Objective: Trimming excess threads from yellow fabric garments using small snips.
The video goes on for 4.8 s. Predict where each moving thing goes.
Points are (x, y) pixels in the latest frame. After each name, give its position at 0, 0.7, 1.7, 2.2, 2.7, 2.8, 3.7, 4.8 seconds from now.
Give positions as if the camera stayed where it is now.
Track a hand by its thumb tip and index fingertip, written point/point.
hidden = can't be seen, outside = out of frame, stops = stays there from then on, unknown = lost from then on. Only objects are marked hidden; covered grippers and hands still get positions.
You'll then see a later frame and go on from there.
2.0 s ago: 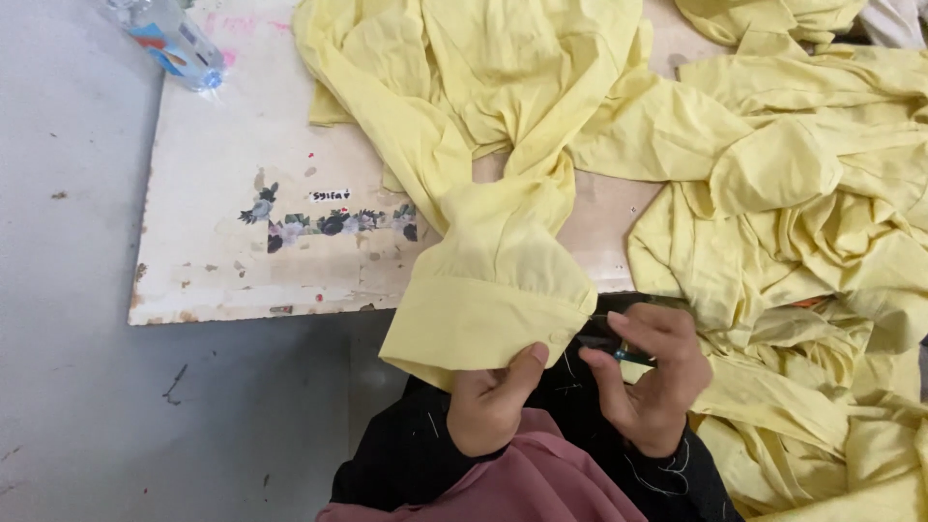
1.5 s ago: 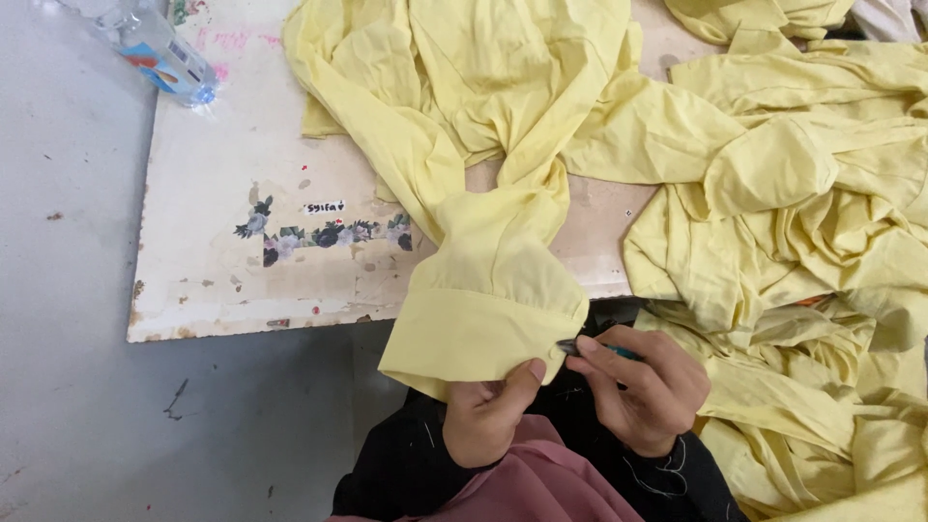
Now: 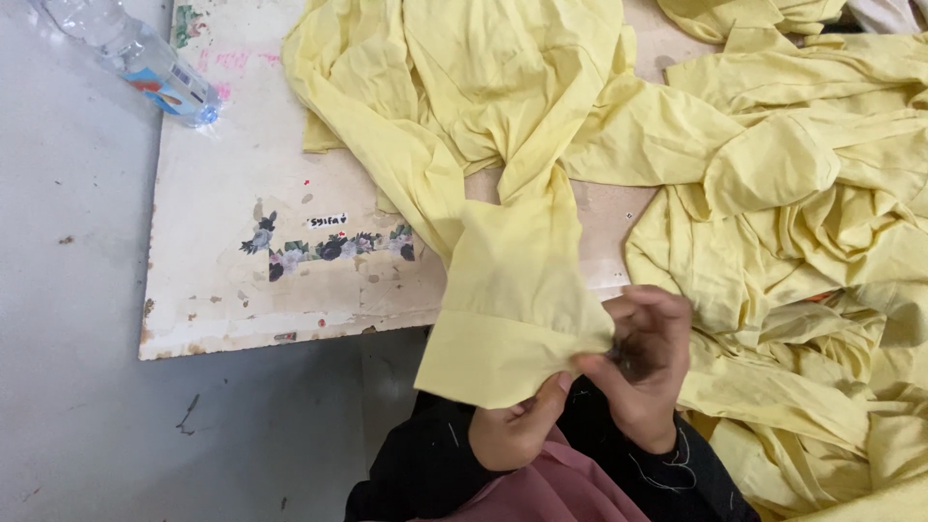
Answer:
yellow long-sleeved shirt: (467, 128) (472, 130) (471, 128) (465, 130) (466, 123) (463, 127) (464, 125) (481, 108)
small black and teal thread snips: (624, 352) (698, 361) (612, 323) (650, 313) (600, 353) (596, 357) (759, 343) (721, 294)
left hand: (569, 383)/(577, 353) (556, 341)/(535, 294) (555, 347)/(553, 315) (499, 319)/(481, 271) (512, 363)/(527, 294) (520, 351)/(523, 289) (529, 335)/(507, 302) (582, 314)/(566, 284)
right hand: (583, 353)/(628, 302) (669, 287)/(692, 322) (592, 320)/(613, 308) (601, 287)/(608, 280) (540, 327)/(557, 300) (557, 313)/(556, 306) (731, 349)/(711, 356) (687, 259)/(660, 297)

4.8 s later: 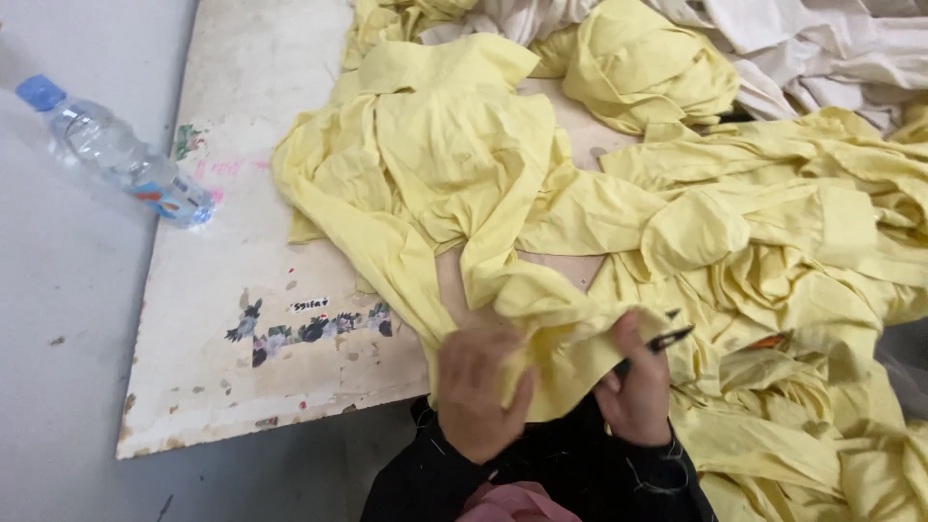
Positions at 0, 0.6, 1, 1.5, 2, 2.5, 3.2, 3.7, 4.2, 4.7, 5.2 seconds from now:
yellow long-sleeved shirt: (442, 206) (443, 209) (445, 210) (442, 213) (442, 213) (442, 210) (448, 209) (450, 212) (441, 217) (445, 223) (453, 225)
small black and teal thread snips: (655, 345) (640, 342) (663, 351) (658, 346) (634, 347) (607, 334) (589, 353) (626, 363) (635, 329) (674, 320) (653, 304)
left hand: (540, 371)/(524, 346) (503, 362)/(511, 323) (552, 436)/(556, 442) (525, 344)/(522, 315) (530, 359)/(524, 332) (518, 364)/(501, 330) (522, 367)/(517, 356) (522, 366)/(510, 338) (488, 348)/(483, 302) (563, 394)/(551, 354) (547, 344)/(560, 339)
right hand: (624, 317)/(607, 352) (618, 322)/(615, 339) (657, 326)/(620, 327) (617, 320)/(604, 332) (593, 325)/(588, 342) (589, 356)/(603, 290) (575, 351)/(579, 332) (599, 354)/(609, 323) (614, 304)/(617, 281) (637, 311)/(639, 289) (620, 294)/(618, 281)

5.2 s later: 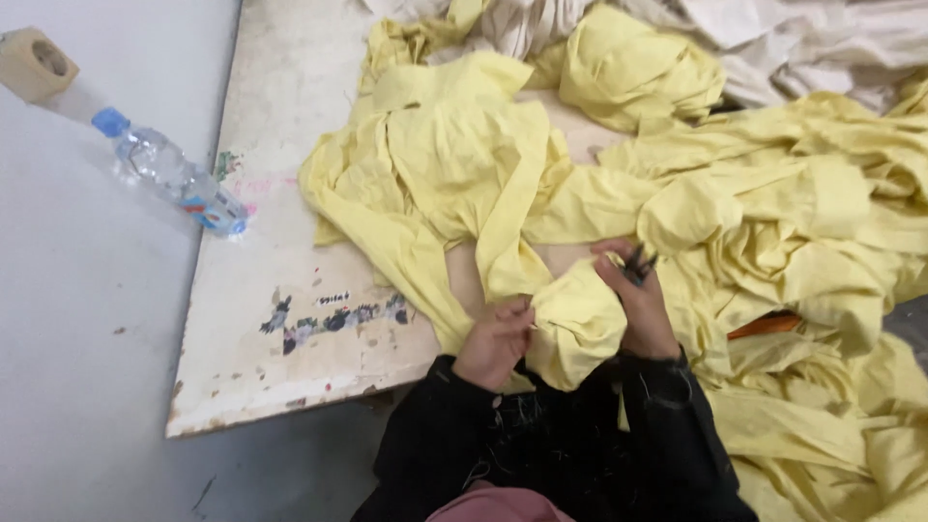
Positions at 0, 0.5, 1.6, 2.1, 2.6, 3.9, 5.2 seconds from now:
yellow long-sleeved shirt: (450, 206) (444, 203) (428, 193) (436, 206) (436, 207) (443, 183) (412, 161)
small black and teal thread snips: (637, 267) (552, 248) (544, 242) (547, 241) (543, 241) (531, 189) (467, 207)
left hand: (538, 306)/(551, 303) (463, 256)/(490, 254) (493, 259)/(495, 259) (503, 272)/(501, 269) (502, 262)/(497, 259) (490, 212)/(490, 209) (432, 216)/(444, 225)
right hand: (605, 260)/(603, 250) (529, 239)/(529, 235) (522, 227)/(523, 219) (521, 236)/(522, 229) (524, 228)/(522, 227) (494, 201)/(494, 184) (469, 214)/(454, 214)

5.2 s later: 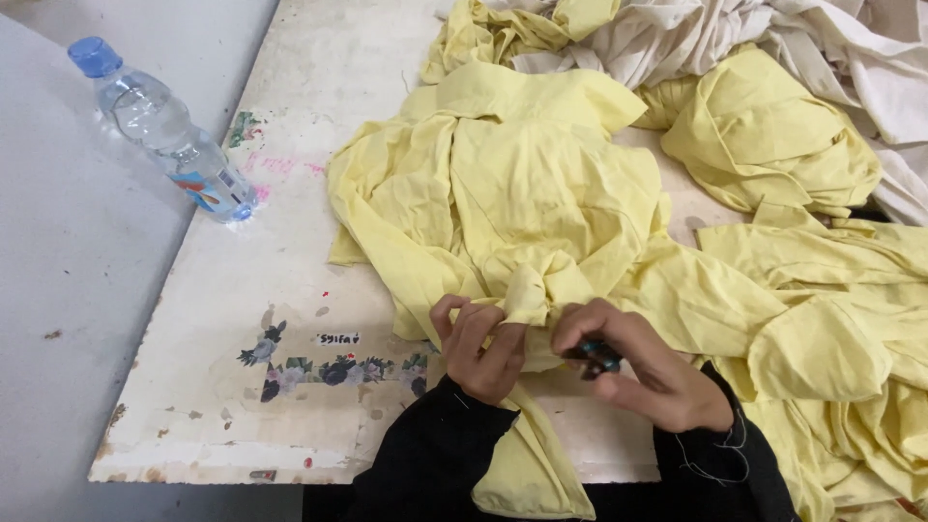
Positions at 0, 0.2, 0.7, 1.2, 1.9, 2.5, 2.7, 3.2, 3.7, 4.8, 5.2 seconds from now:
yellow long-sleeved shirt: (496, 225) (494, 225) (495, 226) (495, 225) (492, 221) (493, 222) (492, 222) (491, 221) (496, 229) (502, 213) (493, 202)
small black and teal thread snips: (592, 354) (589, 330) (581, 329) (585, 323) (549, 322) (550, 321) (552, 319) (632, 298) (579, 301) (774, 127) (677, 155)
left hand: (506, 311)/(520, 326) (508, 321)/(509, 344) (513, 323)/(515, 358) (528, 319)/(515, 353) (513, 308)/(516, 338) (512, 317)/(528, 326) (528, 325)/(537, 321) (536, 318)/(540, 325) (520, 277)/(516, 302) (502, 178)/(493, 140) (552, 172)/(549, 158)
right hand: (598, 375)/(561, 350) (574, 343)/(555, 312) (561, 336)/(551, 311) (564, 325)/(555, 304) (544, 329)/(545, 307) (547, 328)/(547, 309) (548, 321)/(545, 307) (600, 295)/(628, 260) (559, 314)/(547, 295) (709, 142)/(746, 132) (589, 160)/(610, 142)

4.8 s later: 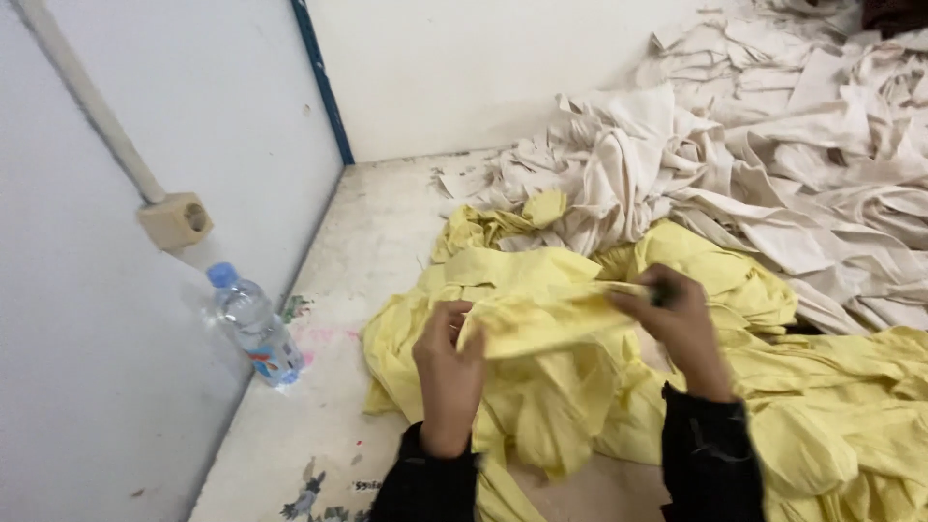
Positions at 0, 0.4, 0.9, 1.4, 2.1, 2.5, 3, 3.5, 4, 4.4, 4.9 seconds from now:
yellow long-sleeved shirt: (500, 362) (492, 355) (491, 350) (493, 350) (491, 353) (495, 354) (486, 355) (485, 353) (487, 349) (482, 350) (490, 352)
small black and teal thread snips: (660, 293) (601, 316) (603, 355) (605, 350) (597, 359) (605, 359) (606, 357) (589, 352) (596, 346) (597, 374) (599, 348)
left hand: (496, 339)/(488, 317) (527, 333)/(523, 325) (518, 346)/(529, 358) (536, 344)/(528, 332) (532, 354)/(532, 334) (556, 366)/(561, 344) (549, 361)/(551, 355) (541, 354)/(544, 348) (547, 362)/(543, 353) (537, 352)/(535, 353) (536, 367)/(528, 350)
right hand: (625, 305)/(646, 296) (548, 323)/(561, 311) (541, 348)/(551, 342) (551, 336)/(557, 328) (550, 349)/(546, 346) (556, 373)/(561, 364) (552, 366)/(558, 355) (539, 358)/(548, 351) stops

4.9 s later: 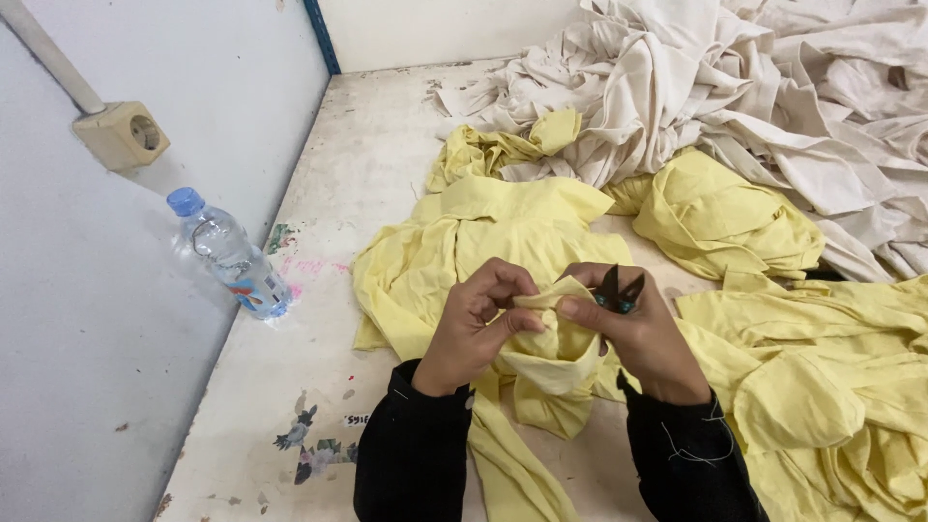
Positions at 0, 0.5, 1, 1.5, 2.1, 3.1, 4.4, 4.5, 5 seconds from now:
yellow long-sleeved shirt: (490, 294) (487, 293) (490, 294) (493, 296) (488, 296) (515, 293) (499, 297) stops
small black and teal thread snips: (618, 294) (619, 292) (618, 316) (627, 300) (627, 298) (709, 270) (660, 303) (626, 303) (622, 295)
left hand: (543, 314)/(534, 294) (552, 312)/(546, 299) (551, 292)/(542, 300) (571, 298)/(574, 305) (504, 270)/(513, 275) (564, 311)/(568, 336) (508, 269)/(515, 288) (525, 273)/(522, 285) (555, 287)/(514, 275)
right hand: (552, 302)/(557, 299) (553, 310)/(557, 301) (557, 303)/(550, 297) (588, 282)/(585, 281) (589, 307)/(596, 274) (647, 248)/(655, 235) (593, 319)/(601, 283) (555, 315)/(574, 266) (557, 281)/(572, 287)

